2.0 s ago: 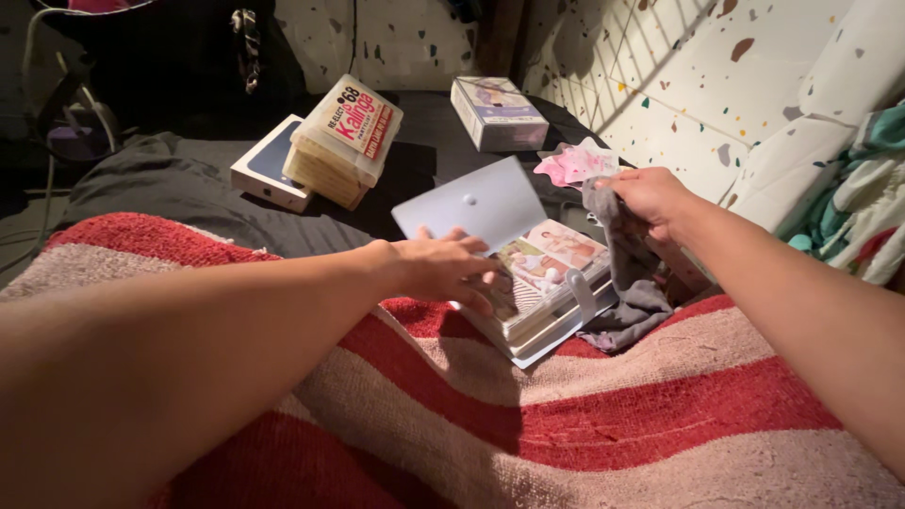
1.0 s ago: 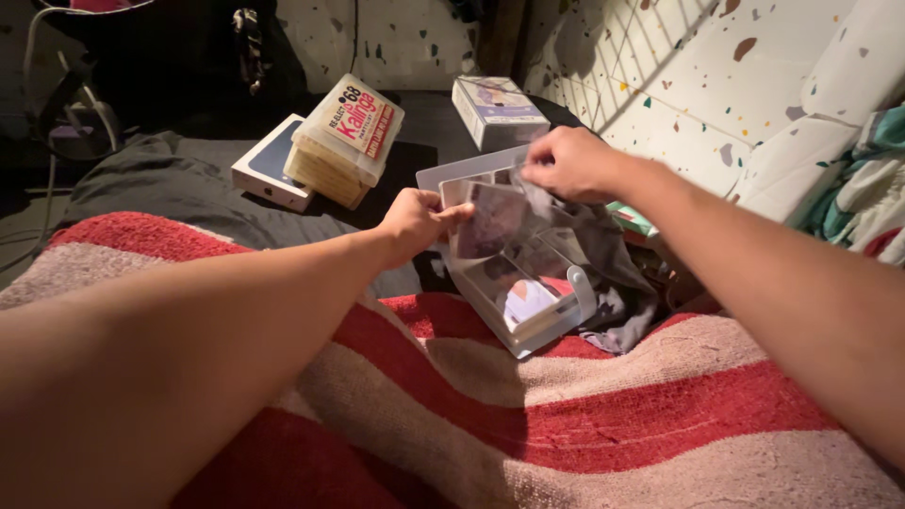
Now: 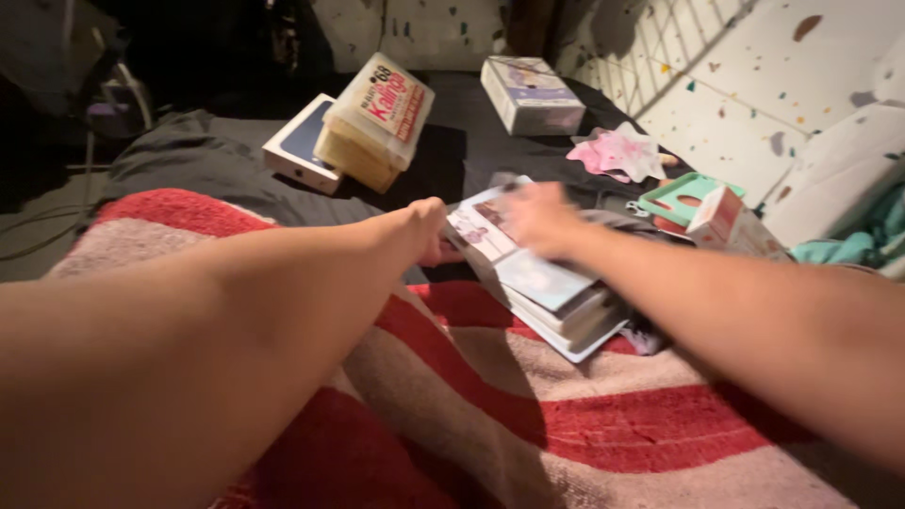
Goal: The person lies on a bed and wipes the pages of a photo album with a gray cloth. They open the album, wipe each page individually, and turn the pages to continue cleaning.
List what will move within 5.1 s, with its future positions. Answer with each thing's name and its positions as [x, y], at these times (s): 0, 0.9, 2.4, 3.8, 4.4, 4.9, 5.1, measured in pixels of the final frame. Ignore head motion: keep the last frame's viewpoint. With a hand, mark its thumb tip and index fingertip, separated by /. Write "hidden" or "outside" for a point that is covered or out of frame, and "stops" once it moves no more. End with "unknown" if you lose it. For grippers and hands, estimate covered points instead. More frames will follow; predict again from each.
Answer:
pale blue photo album: [534, 271] [540, 283] [538, 291] [538, 282] stops
gray cloth: [622, 240] [614, 226] [596, 280] [626, 295] [603, 279] [597, 279] [598, 263]
left hand: [448, 216]/[471, 223] [453, 236]/[470, 237] [467, 261]/[460, 236] [464, 264]/[454, 214] [463, 267]/[453, 214] [458, 264]/[446, 213] [455, 266]/[447, 214]
right hand: [510, 234]/[502, 208] [501, 229]/[490, 224] [514, 259]/[499, 237] [541, 252]/[503, 240] [541, 247]/[504, 233] [522, 250]/[490, 234] [532, 245]/[514, 225]

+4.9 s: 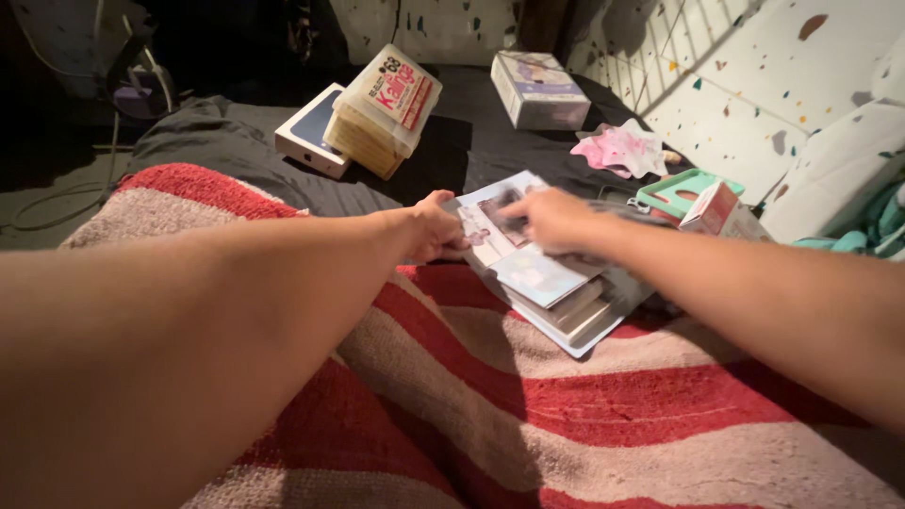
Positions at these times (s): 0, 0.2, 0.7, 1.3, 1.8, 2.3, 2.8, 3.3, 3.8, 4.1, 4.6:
pale blue photo album: [544, 264] [544, 266] [547, 270] [558, 258] [559, 260] [547, 267] [550, 269] [558, 270] [565, 272] [568, 268] [568, 263]
gray cloth: [601, 264] [603, 250] [609, 254] [700, 159] [585, 191] [604, 245] [616, 217] [596, 241] [589, 239] [520, 244] [508, 235]
left hand: [466, 244]/[457, 195] [463, 245]/[458, 195] [469, 249]/[464, 198] [467, 244]/[461, 196] [465, 244]/[461, 193] [462, 244]/[457, 200] [473, 246]/[463, 201] [479, 245]/[469, 201] [483, 249]/[507, 221] [495, 267]/[494, 240] [497, 264]/[480, 189]
right hand: [529, 233]/[499, 216] [540, 229]/[523, 210] [549, 234]/[527, 205] [585, 161]/[560, 143] [534, 221]/[518, 200] [532, 230]/[524, 210] [538, 223]/[530, 197] [522, 212]/[523, 192] [536, 216]/[539, 199] [526, 255]/[510, 236] [521, 248]/[503, 222]

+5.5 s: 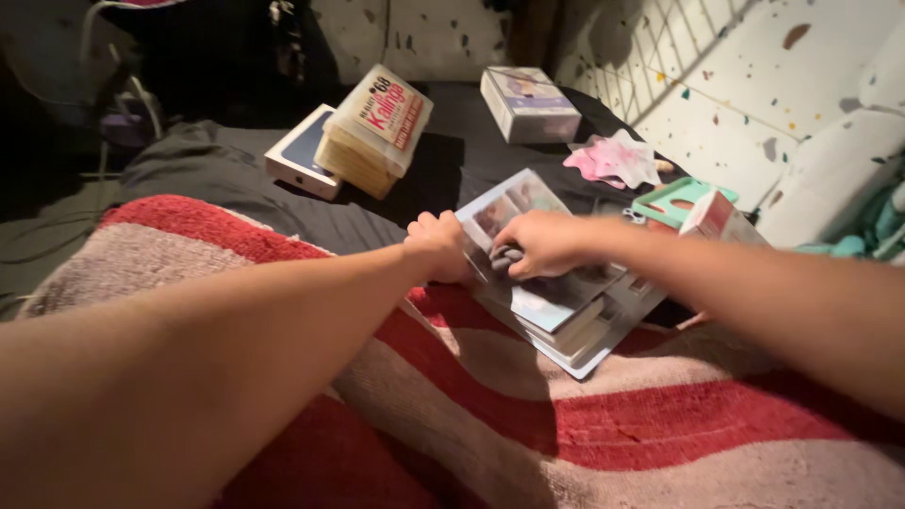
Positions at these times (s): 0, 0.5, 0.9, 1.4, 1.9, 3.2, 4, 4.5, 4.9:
gray cloth: [509, 260] [570, 266] [623, 289] [625, 295] [622, 295] [711, 176] [605, 236] [558, 262] [577, 246]
left hand: [482, 293]/[449, 225] [496, 314]/[514, 298] [489, 315]/[511, 304] [480, 318]/[508, 307] [480, 319]/[508, 308] [507, 267]/[504, 269] [499, 255]/[482, 259] [456, 242]/[425, 220] [448, 256]/[448, 244]
right hand: [513, 278]/[498, 255] [516, 255]/[505, 250] [572, 264]/[559, 250] [578, 266]/[570, 266] [578, 264]/[573, 250] [684, 140]/[687, 152] [580, 236]/[558, 212] [516, 242]/[514, 236] [546, 228]/[548, 224]

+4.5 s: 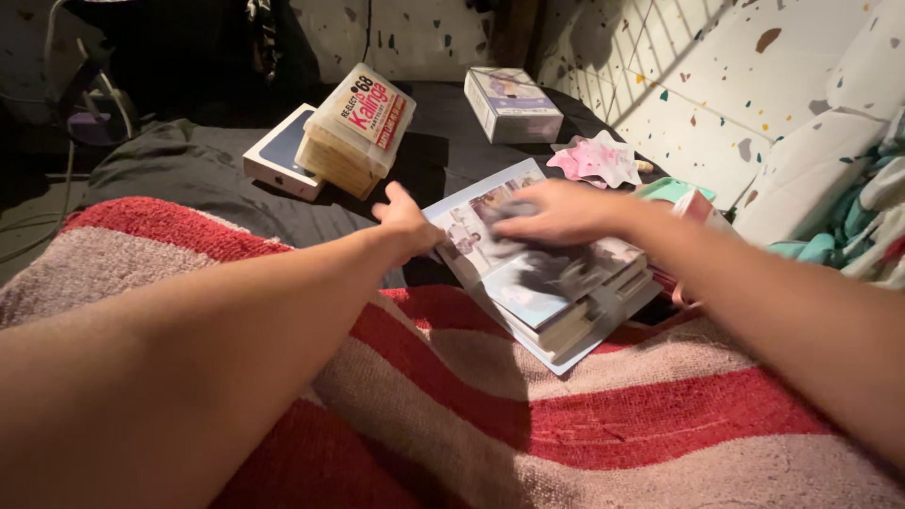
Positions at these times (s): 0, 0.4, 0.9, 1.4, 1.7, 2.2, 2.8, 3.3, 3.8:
gray cloth: [549, 254] [567, 239] [550, 233] [542, 234] [496, 269] [578, 277] [542, 319] [545, 308] [554, 305]
left hand: [447, 237]/[415, 214] [439, 251]/[439, 238] [443, 242]/[442, 231] [441, 249]/[445, 227] [442, 245]/[440, 234] [441, 245]/[451, 208] [454, 279]/[470, 248] [473, 291]/[478, 269] [475, 302]/[477, 273]
right hand: [507, 235]/[504, 229] [536, 221]/[538, 217] [526, 221]/[526, 209] [522, 223]/[520, 212] [484, 266]/[478, 254] [543, 263]/[522, 260] [522, 302]/[504, 286] [539, 290]/[521, 281] [546, 296]/[527, 290]

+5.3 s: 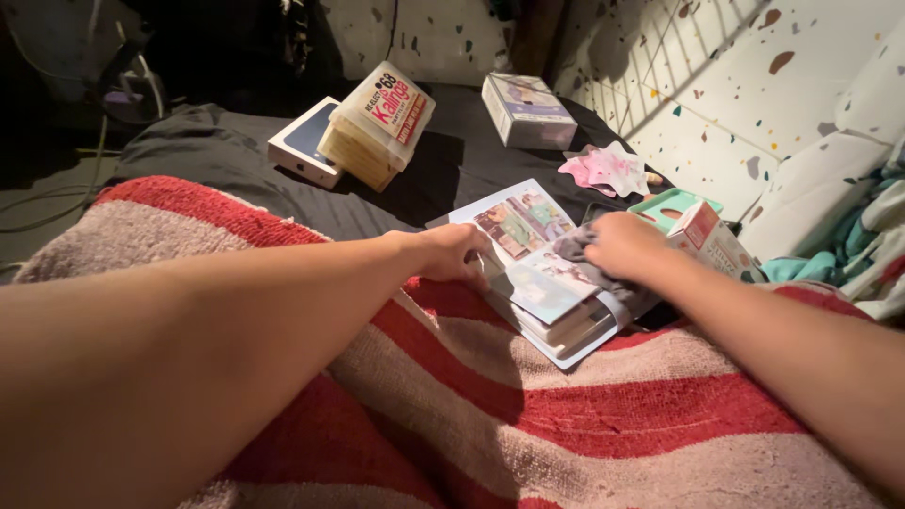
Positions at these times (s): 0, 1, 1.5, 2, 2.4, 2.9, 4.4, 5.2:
pale blue photo album: [534, 270] [538, 266] [536, 262] [538, 261] [540, 253] [546, 259] [540, 257] [545, 275]
gray cloth: [601, 269] [622, 278] [617, 280] [603, 269] [553, 318] [639, 189] [672, 283] [567, 250]
left hand: [484, 289]/[485, 263] [491, 271]/[490, 257] [493, 291]/[497, 259] [495, 291]/[497, 255] [491, 278]/[494, 254] [505, 290]/[522, 265] [469, 226]/[449, 218] [456, 231]/[458, 229]
right hand: [581, 250]/[589, 242] [600, 259]/[593, 256] [595, 260]/[591, 253] [582, 251]/[570, 241] [523, 292]/[515, 278] [631, 160]/[630, 166] [628, 290]/[617, 289] [522, 227]/[536, 218]

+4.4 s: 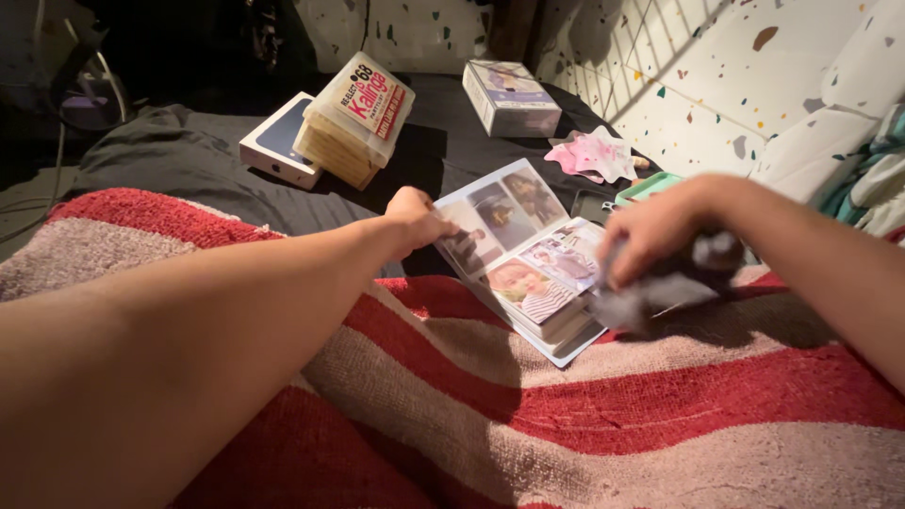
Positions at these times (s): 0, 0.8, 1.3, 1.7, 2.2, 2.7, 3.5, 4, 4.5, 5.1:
pale blue photo album: [530, 259] [536, 276] [540, 273] [540, 272] [541, 271] [536, 271] [539, 271] [545, 273] [552, 281] [551, 282]
gray cloth: [665, 283] [558, 250] [570, 242] [544, 217] [553, 229] [549, 239] [579, 256] [568, 236] [537, 210] [509, 206]
right hand: [620, 292]/[609, 290] [511, 228]/[525, 219] [526, 226]/[535, 211] [527, 219]/[520, 204] [533, 220]/[516, 204] [541, 238]/[512, 227] [525, 236]/[513, 225] [527, 215]/[537, 202] [525, 208]/[529, 195] [513, 211]/[508, 194]

